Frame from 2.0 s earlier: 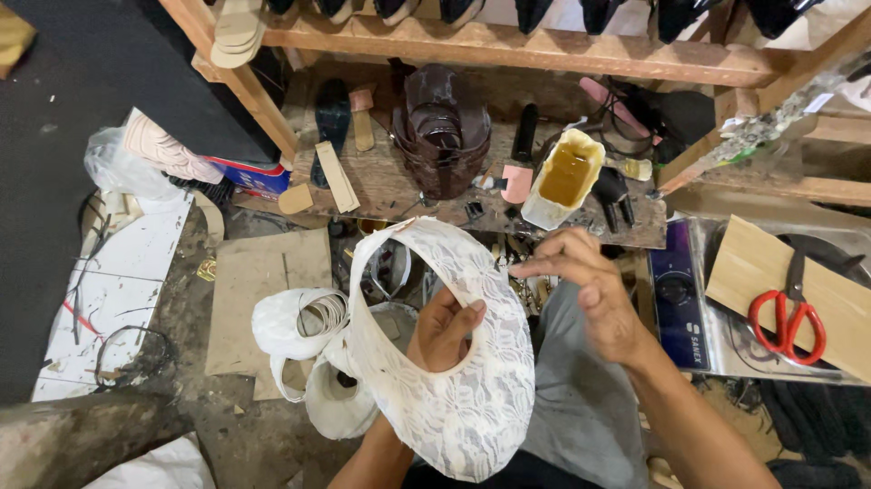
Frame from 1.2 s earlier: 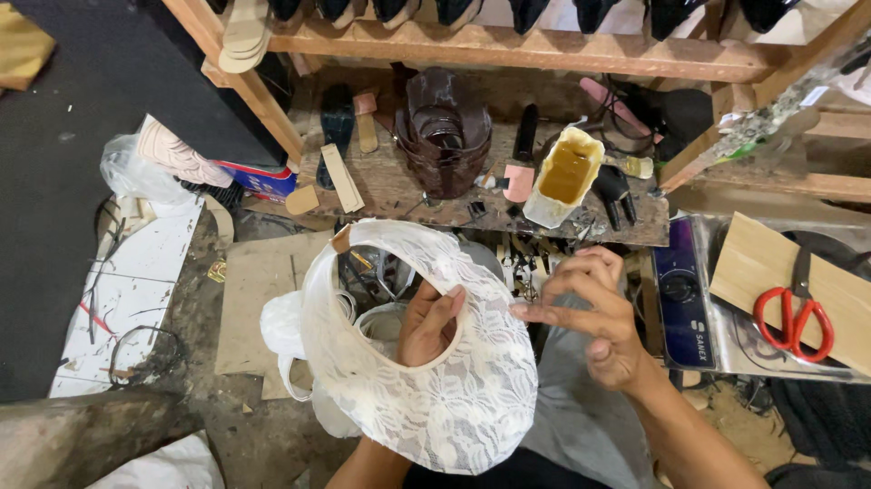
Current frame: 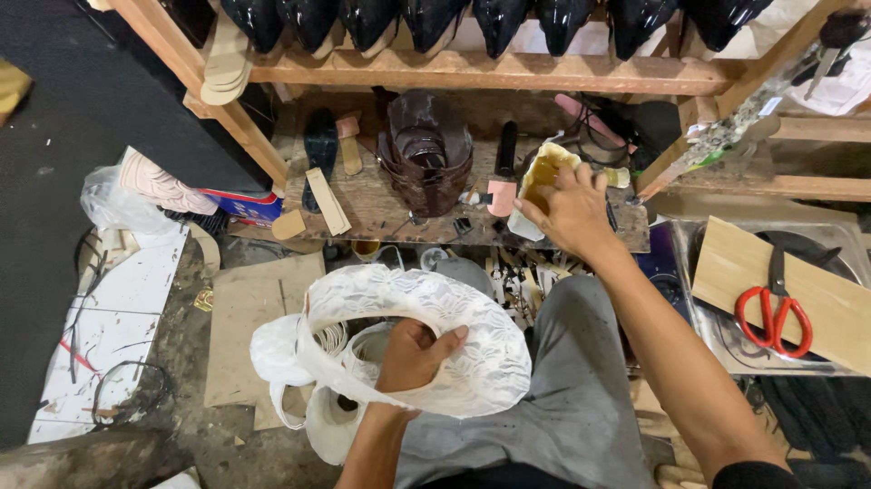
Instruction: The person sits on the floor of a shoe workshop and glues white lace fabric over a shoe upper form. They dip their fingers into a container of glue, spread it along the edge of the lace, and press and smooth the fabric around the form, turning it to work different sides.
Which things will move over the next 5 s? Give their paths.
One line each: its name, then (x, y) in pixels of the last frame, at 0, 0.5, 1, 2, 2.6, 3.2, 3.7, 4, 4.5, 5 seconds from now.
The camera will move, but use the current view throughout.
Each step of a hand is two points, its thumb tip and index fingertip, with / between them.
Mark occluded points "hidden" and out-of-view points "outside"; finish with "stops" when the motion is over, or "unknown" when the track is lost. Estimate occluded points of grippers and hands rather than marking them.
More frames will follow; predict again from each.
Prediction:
white lace shoe upper: (429, 319) (438, 342) (434, 344) (402, 338) (394, 351) (400, 356) (392, 352) (390, 353) (396, 338) (397, 348)
left hand: (461, 335)/(461, 324) (455, 326)/(474, 329) (446, 330)/(469, 330) (411, 316)/(431, 309) (438, 345)/(449, 322) (437, 346)/(452, 321) (421, 339)/(435, 310) (417, 336)/(430, 312) (437, 341)/(448, 339) (431, 347)/(437, 327)
right hand: (518, 211)/(540, 201) (602, 276)/(515, 288) (619, 282)/(514, 299) (578, 326)/(512, 305) (517, 204)/(551, 202) (608, 291)/(501, 296) (586, 340)/(502, 305) (567, 358)/(497, 307) (555, 258)/(535, 239) (536, 213)/(562, 218)

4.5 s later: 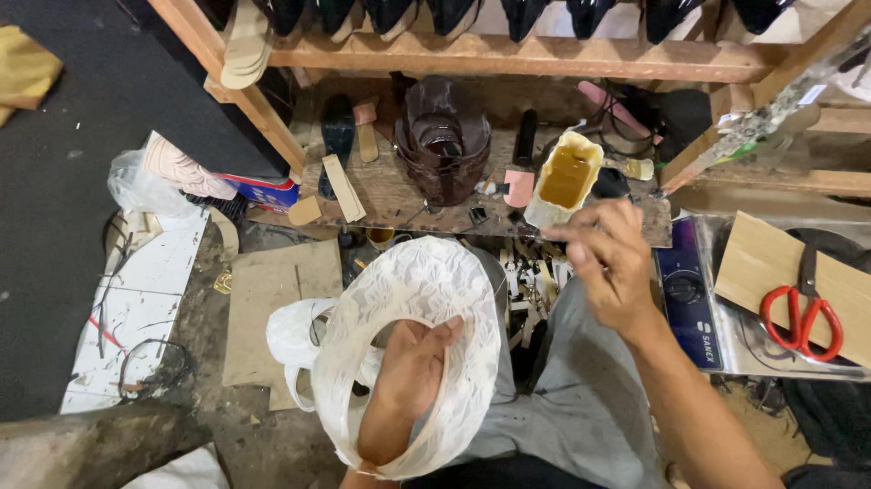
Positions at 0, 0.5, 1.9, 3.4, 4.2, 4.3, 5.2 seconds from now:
white lace shoe upper: (408, 326) (410, 336) (447, 340) (430, 299) (434, 291) (436, 295) (467, 313)
left hand: (449, 330)/(460, 329) (443, 336)/(450, 316) (486, 334)/(500, 324) (486, 325)/(483, 285) (468, 317)/(462, 308) (467, 314)/(449, 290) (464, 315)/(474, 301)
right hand: (572, 250)/(552, 230) (554, 204)/(581, 210) (523, 299)/(528, 227) (612, 330)/(528, 286) (572, 388)/(514, 322) (569, 384)/(517, 316) (567, 273)/(539, 272)

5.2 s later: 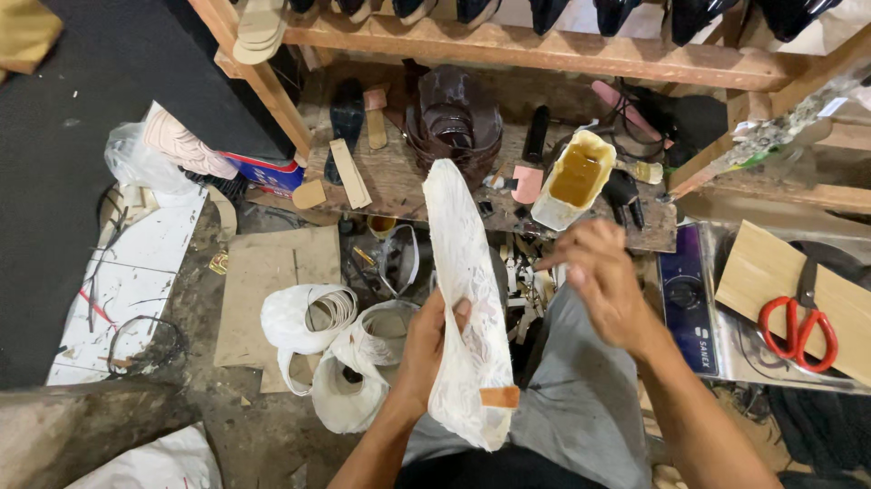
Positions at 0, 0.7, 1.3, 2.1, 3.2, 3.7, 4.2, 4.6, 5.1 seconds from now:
white lace shoe upper: (470, 306) (469, 296) (446, 281) (760, 296) hidden hidden hidden hidden hidden
left hand: (467, 307)/(477, 295) (475, 299)/(486, 289) (456, 286)/(458, 262) (549, 305)/(551, 271) unknown
right hand: (576, 271)/(545, 269) (549, 373)/(517, 310) (656, 374)/(561, 332) (738, 394)/outside outside outside (814, 341)/outside (616, 319)/(665, 293) (627, 311)/(665, 279)

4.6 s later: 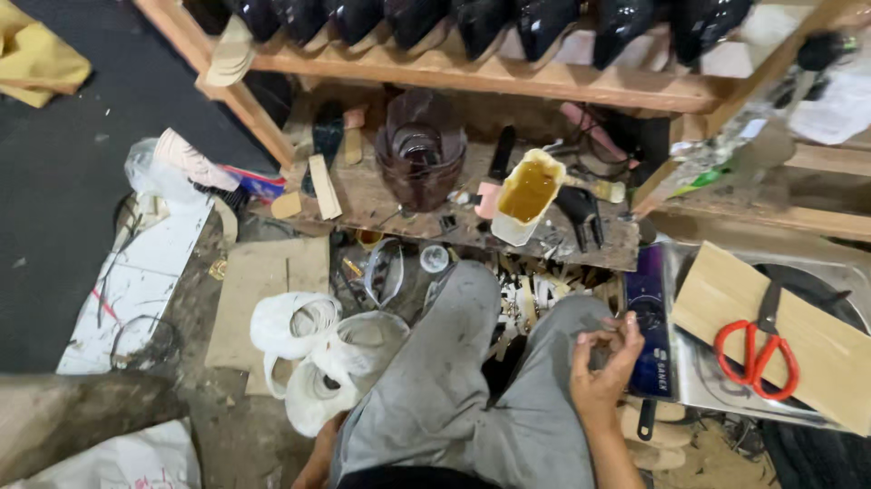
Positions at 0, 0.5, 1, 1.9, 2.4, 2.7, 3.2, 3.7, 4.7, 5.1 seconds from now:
white lace shoe upper: (370, 342) (370, 342) (354, 325) (409, 291) (417, 296) (431, 308) (427, 324) (398, 293) (421, 358) (428, 358)
left hand: (375, 420)/(372, 397) (333, 320)/(316, 309) (314, 350)/(305, 323) (409, 315)/(417, 315) (425, 317)/(425, 331) (419, 315)/(432, 310) (410, 308)/(426, 289) (410, 305)/(417, 308) (412, 291)/(427, 285) (414, 295)/(429, 284)
right hand: (581, 337)/(627, 312) (591, 329)/(626, 297) (578, 317)/(608, 283) (525, 224)/(539, 223) (499, 338)/(461, 285) (501, 356)/(458, 305) (468, 367)/(454, 313) (456, 373)/(448, 325) (513, 292)/(489, 279) (490, 334)/(458, 294)

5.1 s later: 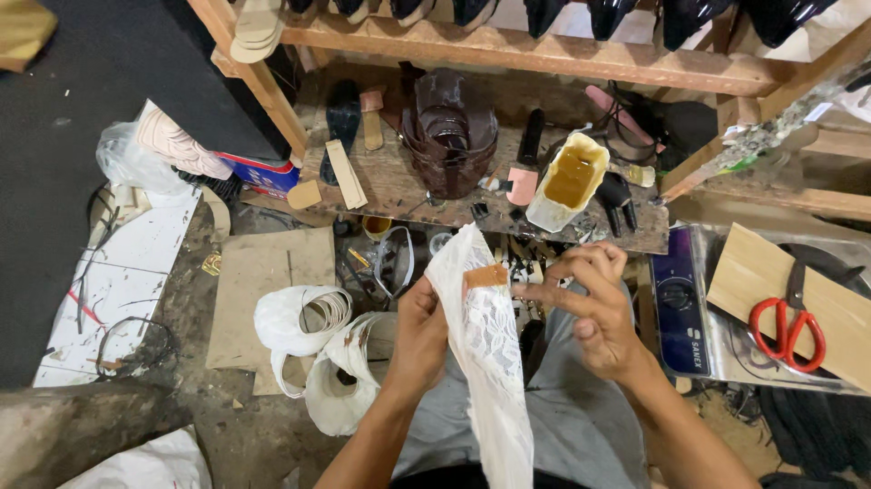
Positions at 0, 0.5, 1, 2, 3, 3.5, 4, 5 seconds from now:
white lace shoe upper: (487, 350) (473, 363) (478, 368) (473, 362) (458, 371) (438, 369) (456, 380) (426, 374)
left hand: (462, 286)/(473, 274) (450, 283)/(458, 272) (445, 284)/(436, 258) (441, 276)/(458, 258) (484, 317)/(486, 294) (462, 312)/(469, 304) (486, 321)/(494, 307) (460, 304)/(468, 284)
right hand: (575, 324)/(517, 284) (552, 357)/(506, 304) (550, 299)/(534, 276) (584, 324)/(510, 289) (530, 288)/(547, 227) (544, 199)/(571, 200) (597, 295)/(516, 276) (584, 352)/(518, 300)

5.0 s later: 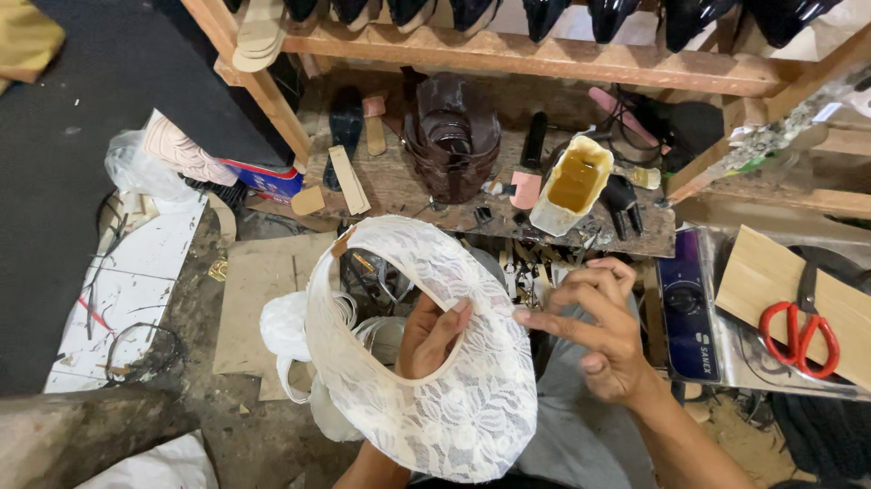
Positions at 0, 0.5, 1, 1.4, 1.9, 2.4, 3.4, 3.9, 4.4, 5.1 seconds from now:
white lace shoe upper: (429, 380) (423, 381) (447, 323) (432, 318) (449, 328) (444, 325) (425, 319) (411, 322) (402, 324) (399, 338)
left hand: (463, 310)/(471, 290) (450, 304)/(457, 285) (476, 331)/(479, 316) (457, 329)/(464, 329) (492, 336)/(504, 315) (473, 337)/(486, 311) (456, 324)/(466, 303) (441, 321)/(448, 295) (429, 315)/(437, 292) (450, 329)/(460, 307)
right hand: (587, 359)/(520, 306) (593, 381)/(524, 321) (536, 290)/(543, 232) (538, 206)/(574, 204) (623, 284)/(522, 287) (639, 310)/(525, 302) (632, 344)/(537, 301) (621, 368)/(539, 305) (585, 378)/(535, 311) (559, 224)/(578, 225)

